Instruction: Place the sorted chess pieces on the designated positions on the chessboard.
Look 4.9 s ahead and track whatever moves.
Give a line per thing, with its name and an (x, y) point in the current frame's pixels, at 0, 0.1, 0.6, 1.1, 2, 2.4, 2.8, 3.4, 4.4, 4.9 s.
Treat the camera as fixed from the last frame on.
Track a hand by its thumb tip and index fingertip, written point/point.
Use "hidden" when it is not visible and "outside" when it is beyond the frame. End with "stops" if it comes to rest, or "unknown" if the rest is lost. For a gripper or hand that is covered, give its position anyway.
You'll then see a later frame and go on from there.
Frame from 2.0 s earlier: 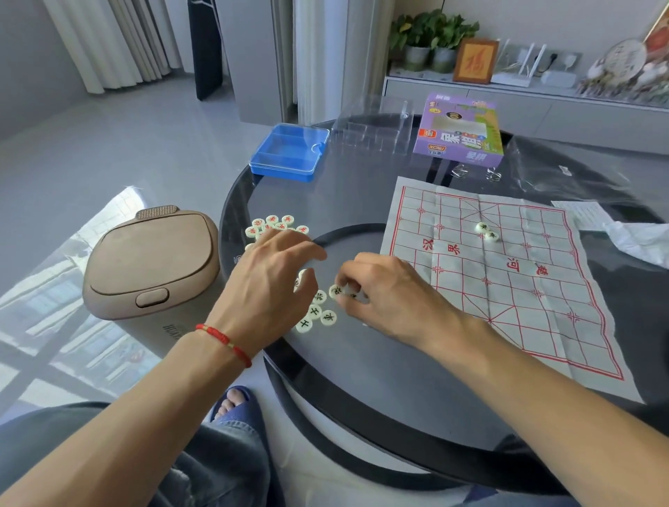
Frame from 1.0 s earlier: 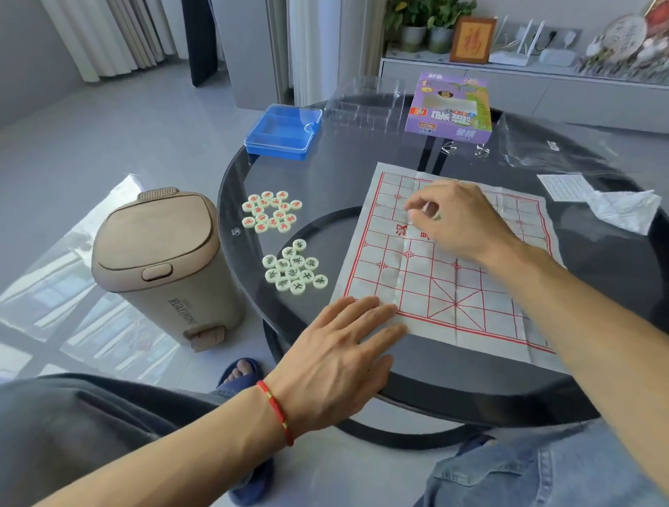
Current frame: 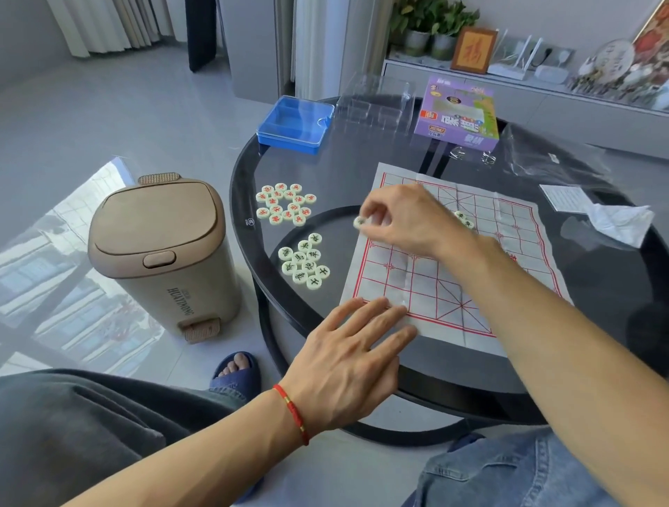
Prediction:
black-character chess piece: (360, 222) (396, 203) (412, 202) (430, 200) stops
black-character chess piece: (315, 238) (315, 238) (315, 238) (315, 237) (472, 215) stops
black-character chess piece: hidden hidden hidden hidden hidden hidden (315, 255) (371, 200) (388, 201) (388, 201)
right hand: (358, 223)/(363, 221) (398, 206)/(401, 203) (424, 194)/(425, 195) (328, 242)/(314, 237) (480, 215)/(487, 226) (323, 265)/(309, 242) (323, 247)/(317, 236) (370, 200)/(375, 198) (313, 269)/(309, 259) (315, 263)/(310, 250)

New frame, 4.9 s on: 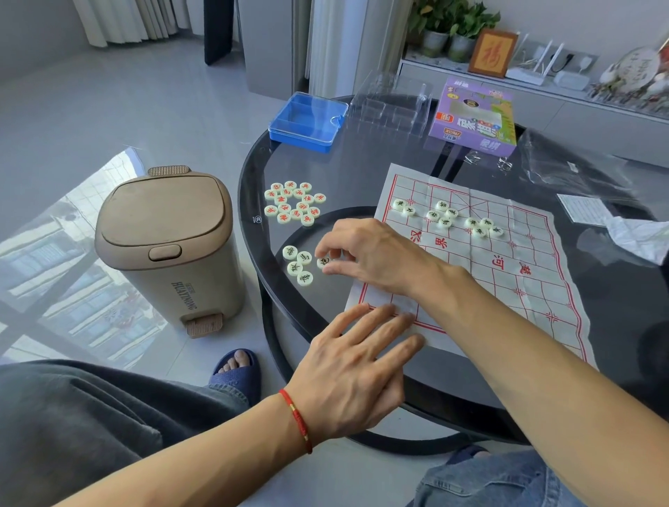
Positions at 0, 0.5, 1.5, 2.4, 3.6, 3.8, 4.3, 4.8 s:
black-character chess piece: (324, 261) (489, 219) (505, 222) stops
black-character chess piece: (290, 252) (290, 252) (290, 252) (374, 208) (452, 196) stops
black-character chess piece: (304, 257) (304, 257) (303, 257) hidden (460, 203) stops
black-character chess piece: (295, 268) (295, 268) (295, 268) (295, 268) (302, 268) (316, 265) (506, 209) (478, 204)
right hand: (322, 264)/(317, 251) (488, 218)/(493, 217) (300, 252)/(286, 241) (374, 208)/(373, 206) (299, 272)/(294, 264) (315, 263)/(309, 258) (504, 212)/(506, 203) (543, 230)/(540, 250)

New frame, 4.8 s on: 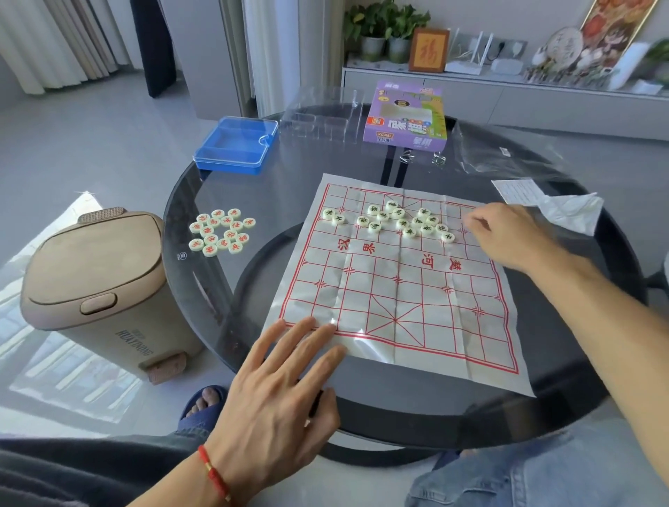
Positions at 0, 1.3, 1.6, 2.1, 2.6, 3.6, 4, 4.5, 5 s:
red-character chess piece: hidden hidden (242, 267) (295, 258) (325, 264) (380, 277) stops
left hand: (323, 385)/(339, 354) (159, 232)/(163, 219) (178, 221)/(170, 204) (192, 225)/(177, 204) (200, 248)/(191, 219) (227, 203)/(250, 197) (234, 203)/(263, 209) (266, 231)/(279, 223) (216, 205)/(250, 206)
right hand: (475, 220)/(476, 240) (231, 260)/(222, 227) (250, 275)/(242, 261) (296, 265)/(296, 255) (313, 269)/(313, 253) (237, 259)/(241, 248) (237, 261)/(247, 252) (355, 253)/(360, 246) (259, 261)/(273, 234)

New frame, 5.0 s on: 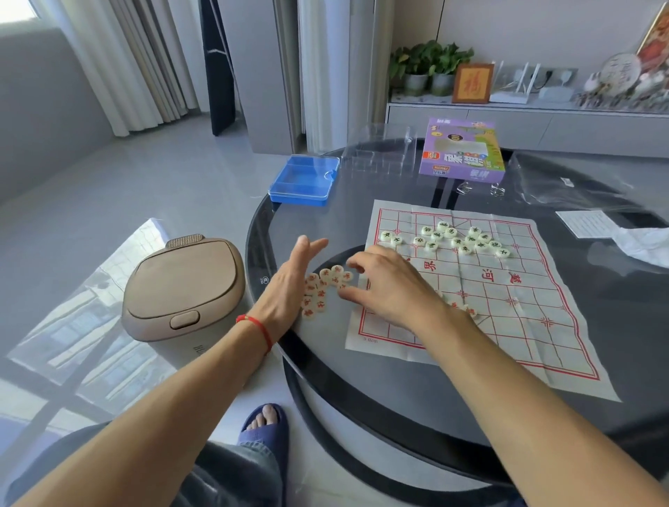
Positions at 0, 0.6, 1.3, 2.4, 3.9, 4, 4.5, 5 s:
red-character chess piece: hidden hidden hidden (397, 294) hidden (423, 310) stops
red-character chess piece: hidden (343, 274) hidden hidden hidden hidden hidden (464, 293)
red-character chess piece: hidden hidden hidden hidden (386, 276) (448, 283) (469, 296) (491, 310)
left hand: (306, 237)/(328, 236) (292, 267)/(291, 249) stops
right hand: (336, 287)/(347, 262) (342, 268)/(348, 266) (419, 272)/(417, 267) (395, 294)/(400, 288) (388, 275)/(391, 271) (447, 284)/(452, 281) (446, 292)/(451, 288) (323, 300)/(320, 294)

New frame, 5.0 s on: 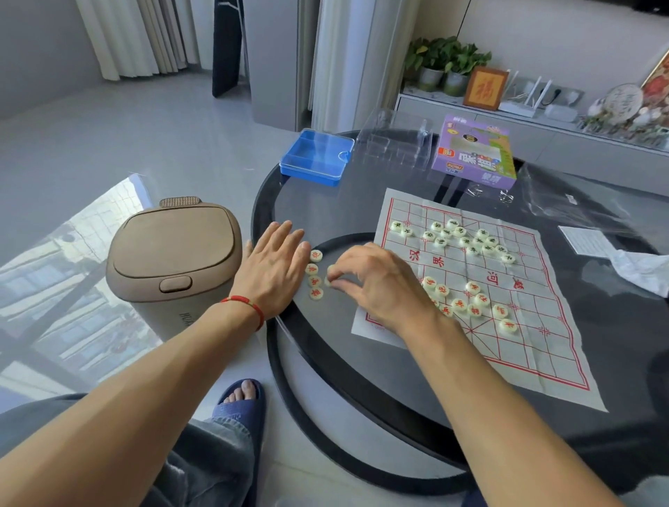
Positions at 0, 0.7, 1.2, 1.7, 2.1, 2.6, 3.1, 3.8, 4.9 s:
red-character chess piece: (330, 280) (402, 259) (444, 277) (443, 281) (438, 276) stops
red-character chess piece: (311, 269) (311, 269) (311, 269) (311, 269) (311, 269) (339, 262) (404, 289) (464, 324) (453, 317)
red-character chess piece: (316, 255) (316, 255) (316, 255) (316, 255) (316, 255) (348, 255) hidden hidden (478, 327)
red-character chess piece: (315, 281) (315, 281) (315, 281) (315, 281) (315, 281) (315, 281) (315, 281) (315, 281) (505, 289)
left hand: (305, 246)/(299, 226) (303, 246)/(299, 227) (303, 245)/(299, 227) (302, 245)/(298, 228) (296, 238)/(299, 223) (298, 240)/(299, 225) (299, 239)/(298, 225) (301, 240)/(299, 226) (355, 264)/(354, 238)
right hand: (332, 281)/(329, 276) (400, 261)/(403, 255) (471, 262)/(450, 256) (473, 277)/(447, 276) (348, 268)/(323, 253) (340, 262)/(332, 244) (408, 294)/(406, 286) (475, 334)/(471, 313) (503, 292)/(508, 290)

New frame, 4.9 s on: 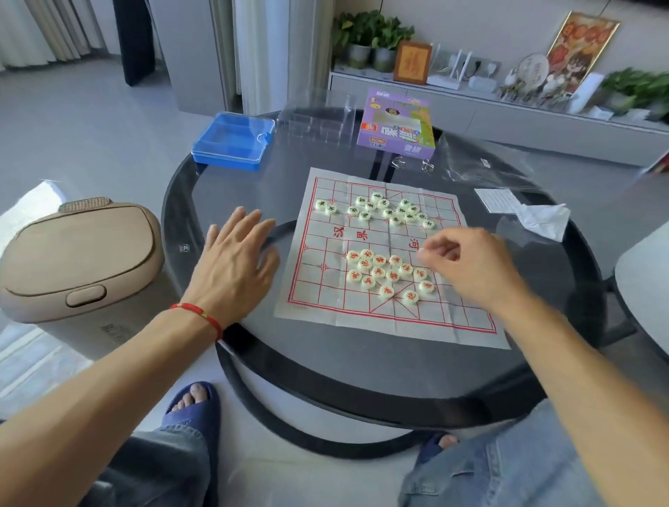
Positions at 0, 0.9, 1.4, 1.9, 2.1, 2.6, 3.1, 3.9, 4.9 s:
black-character chess piece: (429, 224) (429, 224) (429, 224) (431, 220) (432, 220) (398, 187) stops
black-character chess piece: (405, 204) (405, 204) (405, 204) (405, 204) (405, 204) (405, 204) (405, 204) (434, 198) (457, 227)
red-character chess piece: (422, 252) (425, 269) stops
left hand: (274, 246)/(273, 221) (303, 247)/(317, 226) (312, 199)/(309, 195) (312, 200)/(308, 196) (315, 198)/(309, 196) (316, 194)/(310, 194) stops
right hand: (418, 255)/(424, 253) (459, 264)/(446, 255) (422, 221)/(437, 221) (421, 224)/(432, 218) (426, 222)/(432, 220) (398, 191)/(398, 186) (396, 191)/(398, 187) (434, 202)/(435, 201) (455, 230)/(458, 225)

